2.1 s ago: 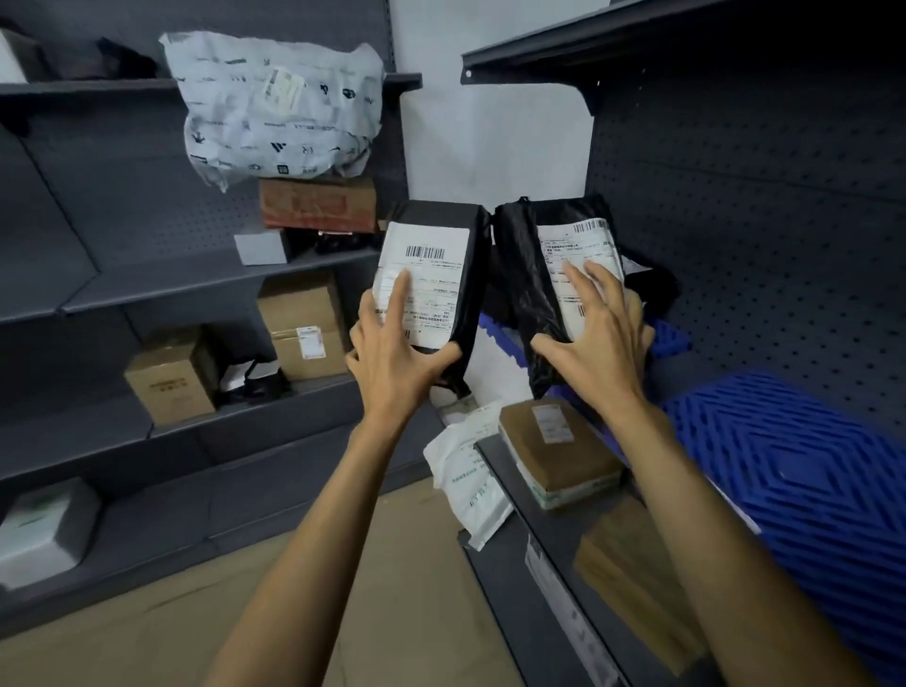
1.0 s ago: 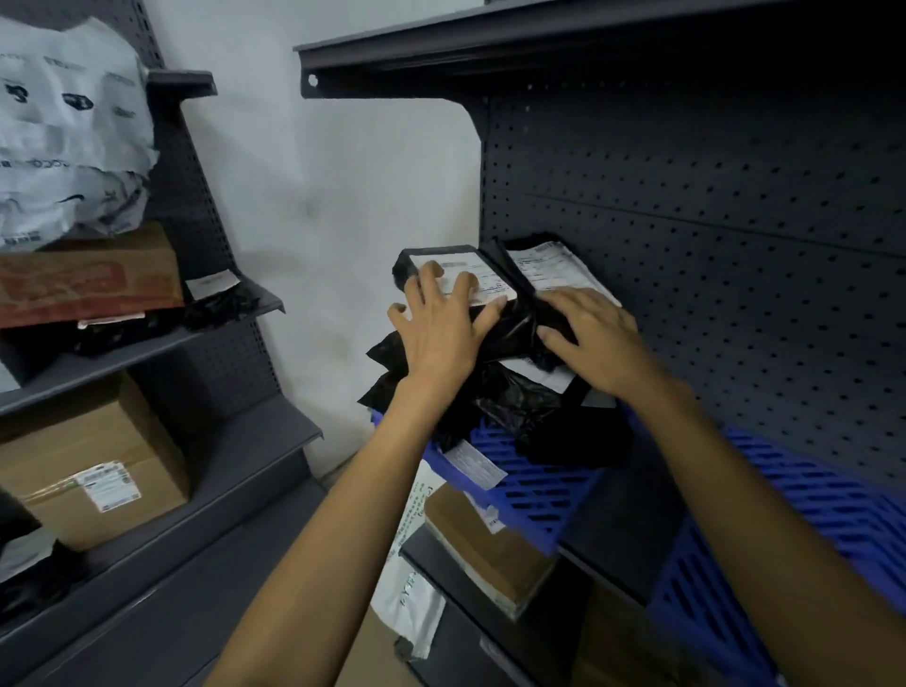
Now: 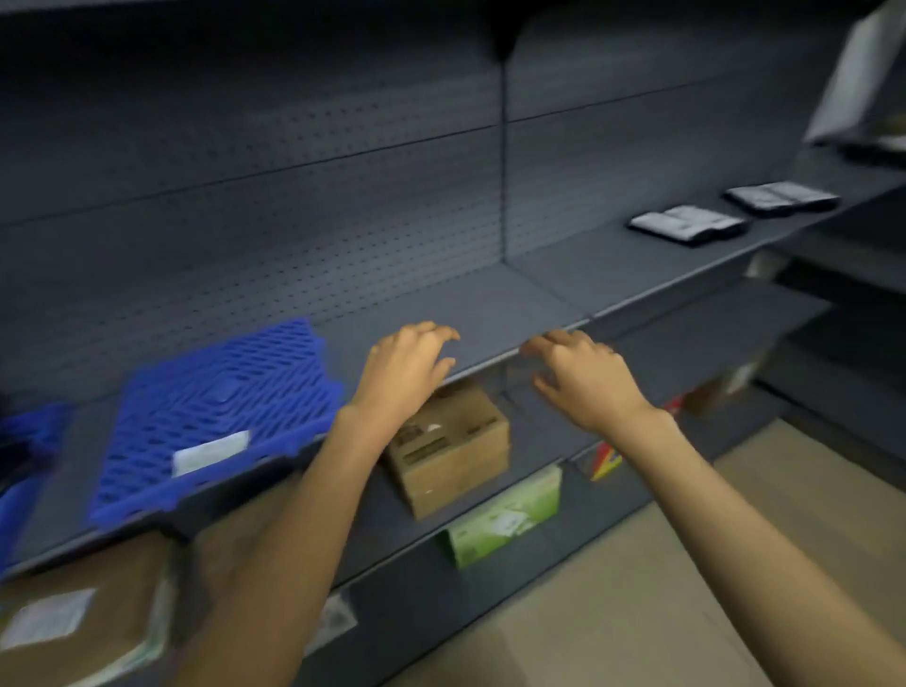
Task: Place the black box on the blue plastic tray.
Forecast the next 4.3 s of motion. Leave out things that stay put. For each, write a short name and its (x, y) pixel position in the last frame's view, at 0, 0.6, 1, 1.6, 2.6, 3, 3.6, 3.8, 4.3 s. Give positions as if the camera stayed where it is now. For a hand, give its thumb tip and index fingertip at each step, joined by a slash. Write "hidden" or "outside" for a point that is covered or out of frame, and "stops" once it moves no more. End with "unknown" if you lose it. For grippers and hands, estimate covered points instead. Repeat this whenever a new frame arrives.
flat black box with white label: (668, 228) (668, 228) (668, 228) (668, 228) (680, 238) (750, 324) outside outside outside
flat black box with white label: (708, 220) (708, 220) (708, 220) (708, 220) (708, 212) (738, 263) outside outside (573, 681)
left hand: (452, 355)/(458, 327) outside outside (741, 222)/(737, 213) (717, 245)/(692, 236) (782, 321)/(761, 315) outside outside outside
right hand: (534, 373)/(525, 346) outside outside (791, 213)/(780, 206) (722, 240)/(699, 219) (756, 294)/(733, 279) outside outside outside

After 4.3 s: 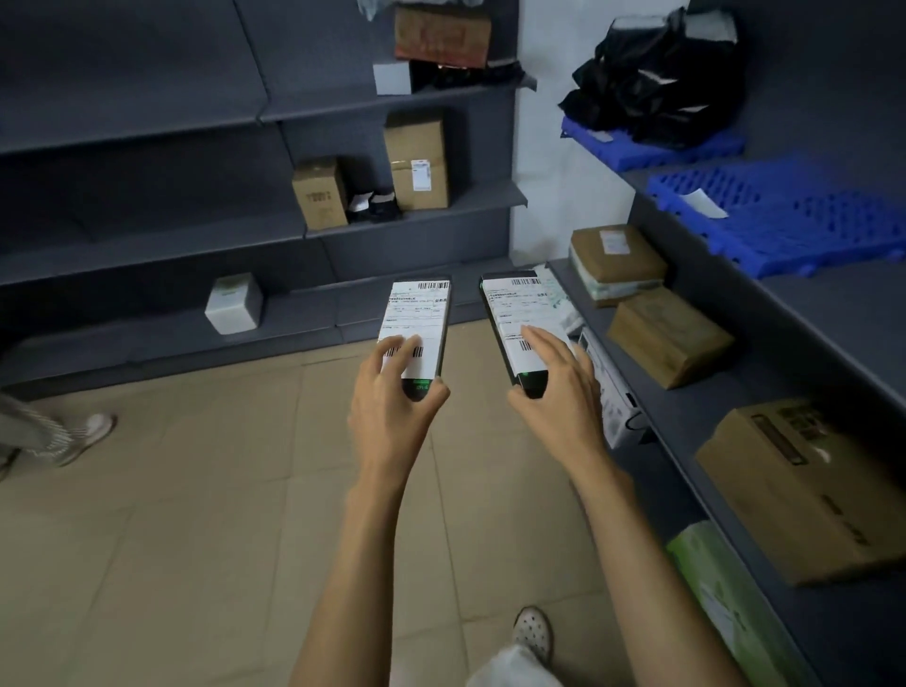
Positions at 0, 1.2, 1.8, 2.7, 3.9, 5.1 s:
flat black box with white label: (413, 331) (771, 158) (774, 168) hidden hidden hidden
flat black box with white label: (525, 327) (819, 188) (820, 193) hidden hidden hidden
left hand: (436, 382)/(422, 341) (745, 175)/(764, 153) (752, 187)/(778, 172) outside unknown
right hand: (518, 386)/(524, 327) (769, 207)/(827, 188) (775, 219)/(823, 199) unknown

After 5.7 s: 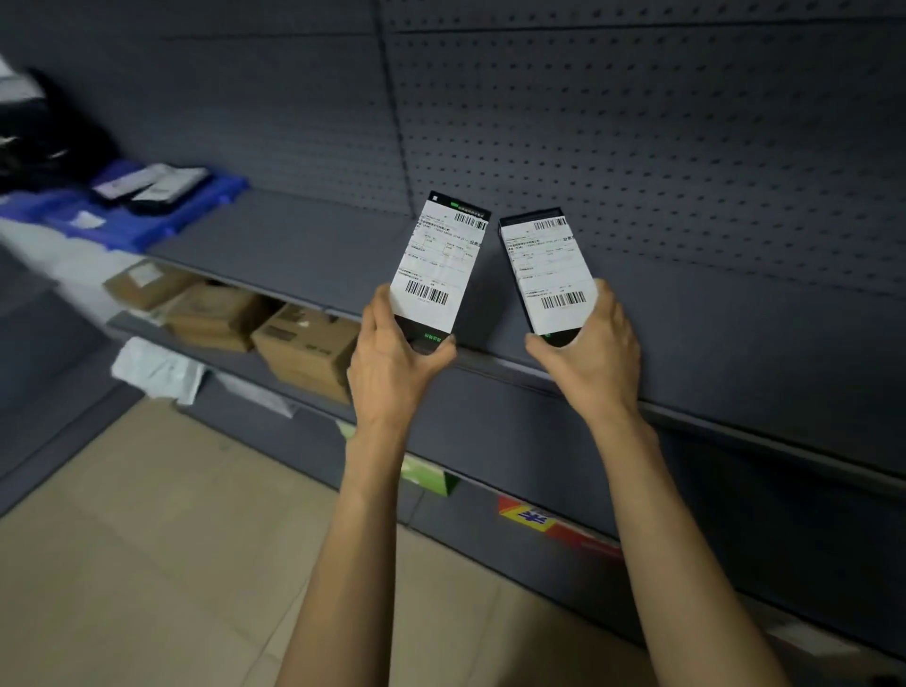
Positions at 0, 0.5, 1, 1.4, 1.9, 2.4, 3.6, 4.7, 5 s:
flat black box with white label: (439, 269) outside outside outside (98, 168) (112, 155) hidden hidden hidden
flat black box with white label: (549, 273) (88, 321) outside (26, 189) (153, 168) (166, 168) stops
left hand: (452, 338)/(390, 286) (7, 429)/outside outside outside (98, 181)/(87, 173) (121, 173)/(130, 159) (320, 602)/(362, 610) unknown
right hand: (530, 336)/(592, 283) (88, 384)/(141, 306) outside (20, 225)/(61, 175) (128, 181)/(168, 160) (159, 191)/(182, 180) outside unknown

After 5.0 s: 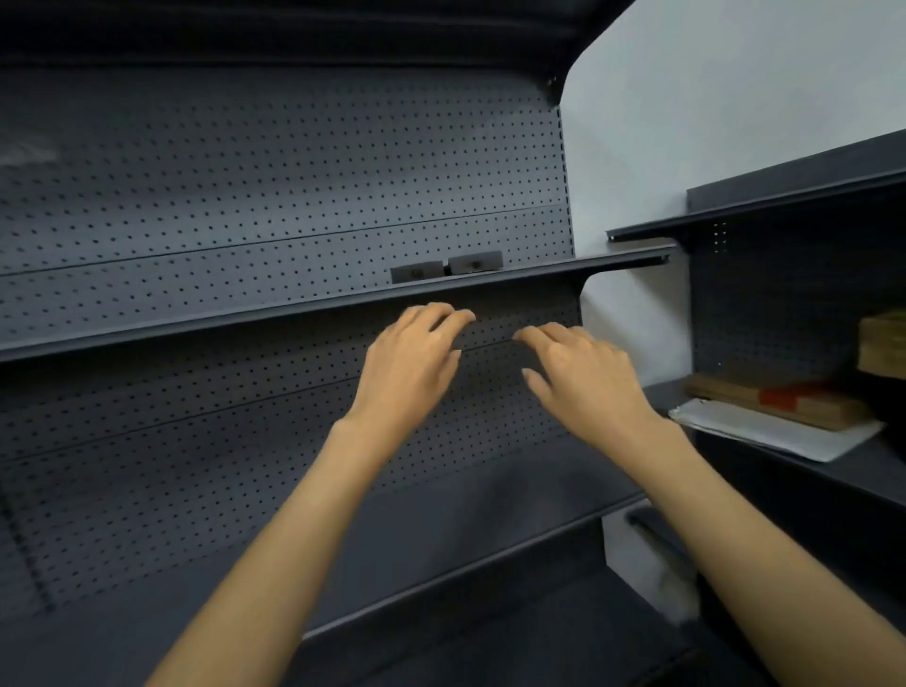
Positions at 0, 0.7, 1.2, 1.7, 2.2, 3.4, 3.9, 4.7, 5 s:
flat black box with white label: (418, 272) (431, 264) (440, 259) (445, 262) (431, 277) hidden hidden outside outside
flat black box with white label and green-orange sticker: (476, 262) (476, 262) (501, 248) (522, 249) (512, 244) hidden hidden outside outside
left hand: (451, 350)/(463, 310) (453, 273)/(436, 250) (465, 285)/(458, 256) (485, 309)/(482, 275) (477, 324)/(451, 265) unknown
right hand: (525, 366)/(522, 331) (458, 293)/(464, 236) (488, 284)/(483, 252) (523, 310)/(503, 272) (496, 317)/(491, 274) unknown

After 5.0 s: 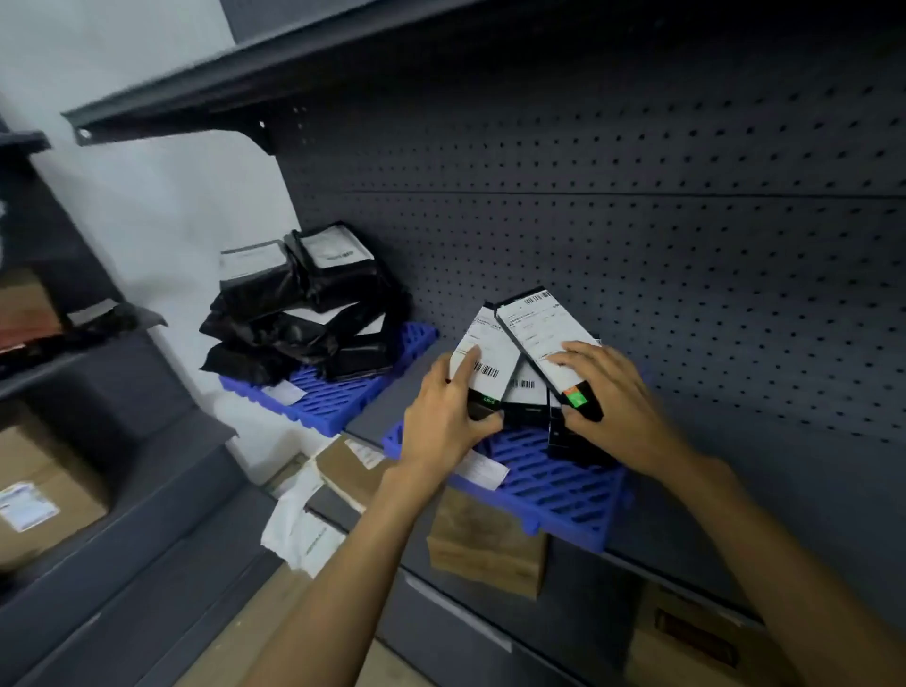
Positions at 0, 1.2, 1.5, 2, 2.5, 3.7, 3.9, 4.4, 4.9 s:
flat black box with white label: hidden hidden hidden (467, 403) (472, 410) hidden hidden hidden (490, 400)
flat black box with white label: (525, 390) (489, 399) (481, 401) (474, 396) (467, 391) (480, 389) (478, 385) (482, 384) (487, 383)
flat black box with white label: (597, 406) (597, 406) (597, 406) (597, 406) (597, 406) (597, 406) (597, 406) (576, 431) (583, 428)
flat black box with white label: (486, 357) (513, 361) (514, 355) (498, 353) (497, 346) (504, 341) stops
flat black box with white label and green-orange sticker: (553, 347) (568, 357) (570, 361) (570, 361) (570, 361) (570, 361) (570, 361) (570, 362) (577, 359)
left hand: (500, 409)/(475, 346) (501, 409)/(498, 350) (487, 406)/(493, 351) (461, 414)/(464, 344) (454, 392)/(467, 343) (465, 396)/(473, 338) (461, 375)/(469, 331) (542, 394)/(557, 347) (559, 429)/(566, 367)
right hand: (563, 410)/(552, 360) (525, 405)/(552, 346) (524, 424)/(513, 356) (520, 415)/(492, 345) (492, 410)/(489, 343) (516, 403)/(506, 347) (514, 400)/(502, 338) (573, 413)/(590, 356) (580, 440)/(589, 365)

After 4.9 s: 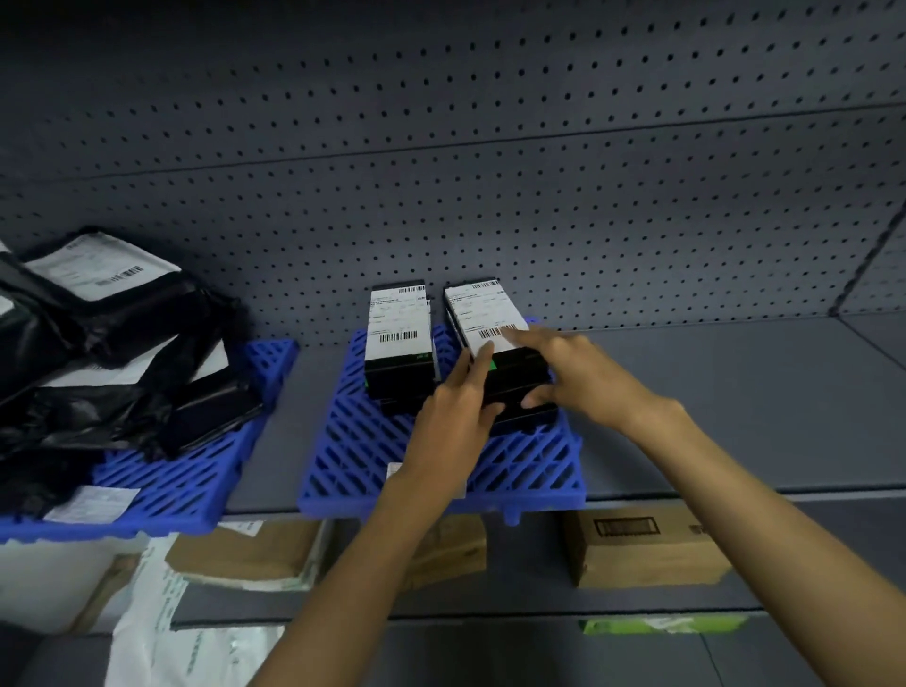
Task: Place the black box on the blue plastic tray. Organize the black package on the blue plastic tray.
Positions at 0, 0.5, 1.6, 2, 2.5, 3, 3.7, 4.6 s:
black plastic package with white label: (25, 333) (25, 333) (25, 333) (25, 333) (25, 333) (25, 333) outside outside
flat black box with white label: (521, 415) (519, 420) (475, 396) (473, 396) hidden hidden hidden hidden
flat black box with white label: (515, 392) (515, 399) (474, 379) (472, 379) hidden hidden hidden hidden
flat black box with white label and green-orange sticker: (491, 324) (494, 335) (462, 323) (461, 321) (477, 321) (469, 318) (469, 318) hidden
left hand: (501, 402)/(488, 336) (502, 431)/(491, 359) (418, 348)/(389, 325) (417, 348)/(388, 326) (428, 348)/(406, 323) (381, 350)/(367, 323) outside outside
right hand: (526, 406)/(507, 327) (545, 426)/(514, 341) (499, 396)/(480, 322) (491, 400)/(479, 322) (494, 380)/(494, 327) (461, 333)/(444, 304) (140, 328)/(130, 274) (33, 330)/(36, 274)

